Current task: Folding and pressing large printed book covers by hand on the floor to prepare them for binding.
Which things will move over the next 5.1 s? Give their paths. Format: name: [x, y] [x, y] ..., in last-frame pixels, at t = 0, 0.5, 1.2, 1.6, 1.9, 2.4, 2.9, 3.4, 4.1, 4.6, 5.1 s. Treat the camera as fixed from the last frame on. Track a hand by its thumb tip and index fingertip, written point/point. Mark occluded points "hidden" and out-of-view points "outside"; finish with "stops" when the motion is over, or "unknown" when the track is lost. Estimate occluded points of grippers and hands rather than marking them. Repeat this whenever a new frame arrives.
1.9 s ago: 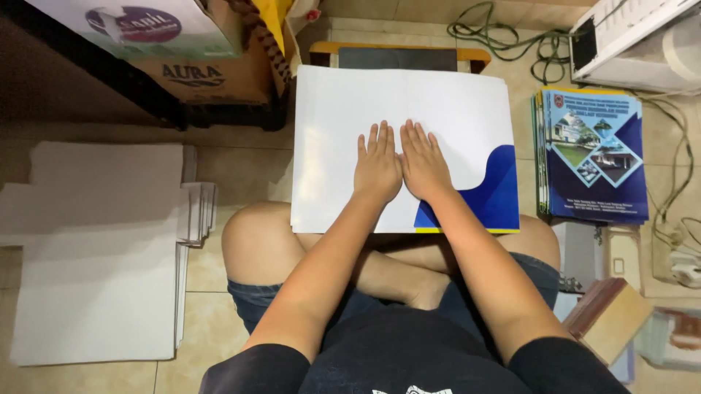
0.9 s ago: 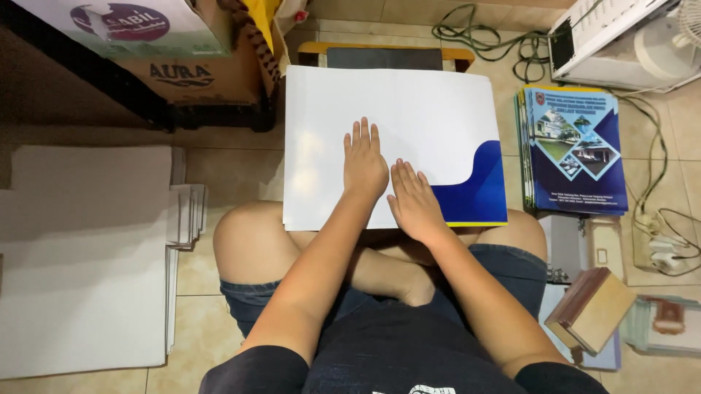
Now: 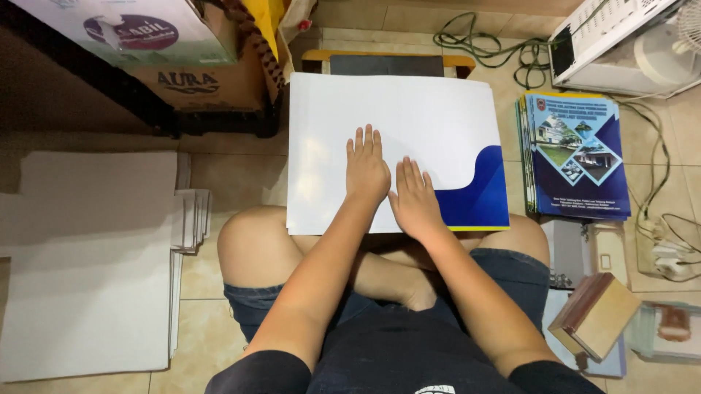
left hand: [375, 161]/[375, 133] [375, 163]/[375, 135] [376, 163]/[376, 134] [374, 161]/[374, 135] [375, 160]/[375, 134] [383, 154]/[375, 135] [373, 160]/[374, 135] [386, 157]/[376, 135] [404, 140]/[403, 117] [395, 174]/[392, 151] [394, 172]/[391, 149]
right hand: [390, 192]/[399, 166] [386, 115]/[396, 93] [390, 193]/[396, 167] [384, 104]/[399, 83] [387, 126]/[400, 105] [386, 145]/[397, 122] [393, 112]/[401, 91] [419, 160]/[424, 138] [417, 159]/[423, 135] [450, 177]/[458, 167] [500, 294]/[501, 272]

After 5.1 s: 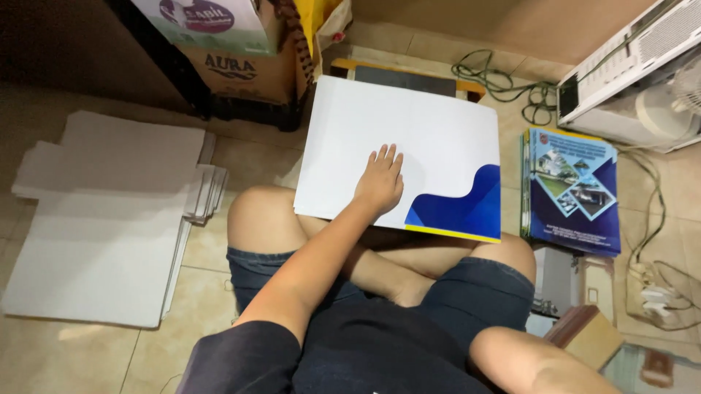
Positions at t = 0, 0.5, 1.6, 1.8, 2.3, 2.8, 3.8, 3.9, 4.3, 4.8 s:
left hand: [400, 176]/[400, 156] [393, 178]/[397, 159] [392, 177]/[394, 156] [387, 176]/[386, 151] [386, 177]/[386, 151] [388, 173]/[384, 149] [419, 144]/[420, 125] [421, 172]/[422, 151] [418, 116]/[415, 98] [410, 187]/[413, 168]
right hand: [475, 264]/[479, 250] [414, 206]/[407, 192] [413, 133]/[405, 109] [409, 185]/[402, 160] [414, 157]/[411, 134] [417, 163]/[420, 143] [431, 177]/[435, 158] stops

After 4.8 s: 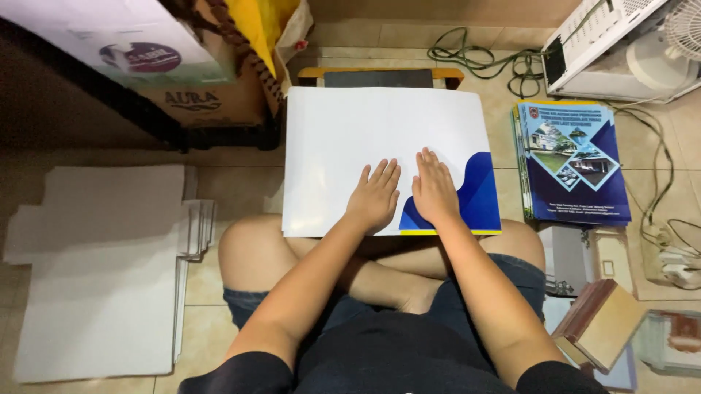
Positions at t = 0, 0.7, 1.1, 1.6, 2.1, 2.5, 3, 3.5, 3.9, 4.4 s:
left hand: [397, 191]/[398, 170] [382, 184]/[378, 163] [377, 186]/[378, 161] [374, 185]/[374, 161] [396, 179]/[391, 157] [396, 131]/[390, 108] [399, 181]/[398, 160] [402, 156]/[397, 134] [397, 186]/[395, 165] [322, 181]/[314, 164]
right hand: [415, 177]/[418, 155] [389, 149]/[390, 126] [393, 187]/[382, 164] [393, 141]/[384, 120] [413, 180]/[410, 159] stops

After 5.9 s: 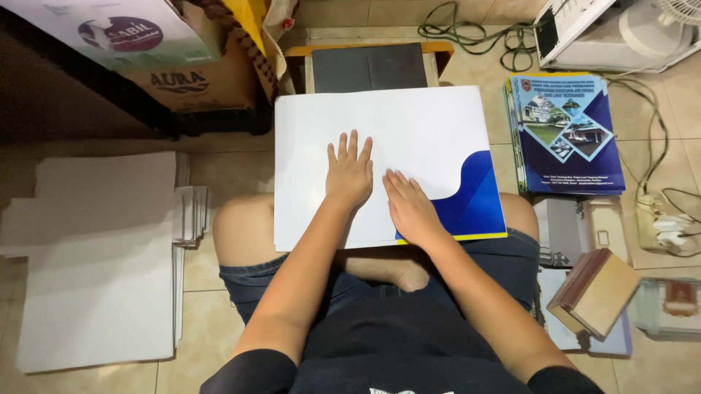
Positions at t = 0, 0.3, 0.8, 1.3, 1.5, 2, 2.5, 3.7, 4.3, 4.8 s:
left hand: [369, 162]/[370, 141] [368, 160]/[368, 140] [375, 155]/[367, 137] [399, 169]/[397, 145] [381, 133]/[375, 112] [387, 158]/[386, 136] [397, 197]/[395, 173] [393, 157]/[390, 136] [374, 183]/[370, 162] [372, 182]/[369, 162]
right hand: [392, 201]/[384, 176] [382, 133]/[378, 111] [406, 173]/[415, 149] [405, 173]/[416, 149] [405, 172]/[415, 149] [407, 172]/[416, 149] [406, 172]/[416, 148] [407, 173]/[417, 149] [541, 182]/[547, 175] [525, 183]/[537, 179]

